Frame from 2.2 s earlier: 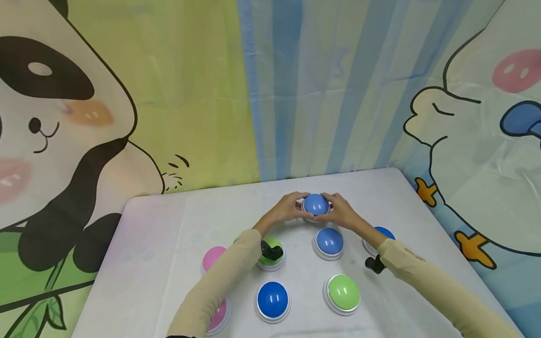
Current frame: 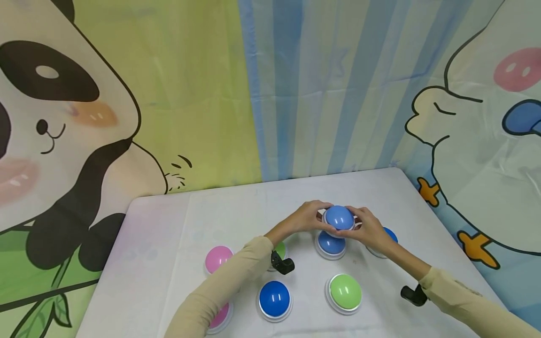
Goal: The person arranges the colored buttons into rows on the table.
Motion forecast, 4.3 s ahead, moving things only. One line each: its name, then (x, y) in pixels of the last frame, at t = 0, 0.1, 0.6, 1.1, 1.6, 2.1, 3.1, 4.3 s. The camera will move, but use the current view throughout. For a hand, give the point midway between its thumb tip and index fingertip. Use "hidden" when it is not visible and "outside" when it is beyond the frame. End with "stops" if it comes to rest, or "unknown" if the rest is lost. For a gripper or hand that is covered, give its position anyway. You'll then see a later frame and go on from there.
light blue dome button with white base: (339, 219) (341, 220) (351, 226) (367, 241) (379, 252) (392, 266) (405, 285) (402, 288)
left hand: (334, 219) (336, 220) (347, 226) (363, 244) (376, 255) (390, 270) (402, 293) (388, 286)
right hand: (340, 221) (342, 222) (354, 229) (369, 245) (381, 256) (394, 269) (405, 287) (404, 290)

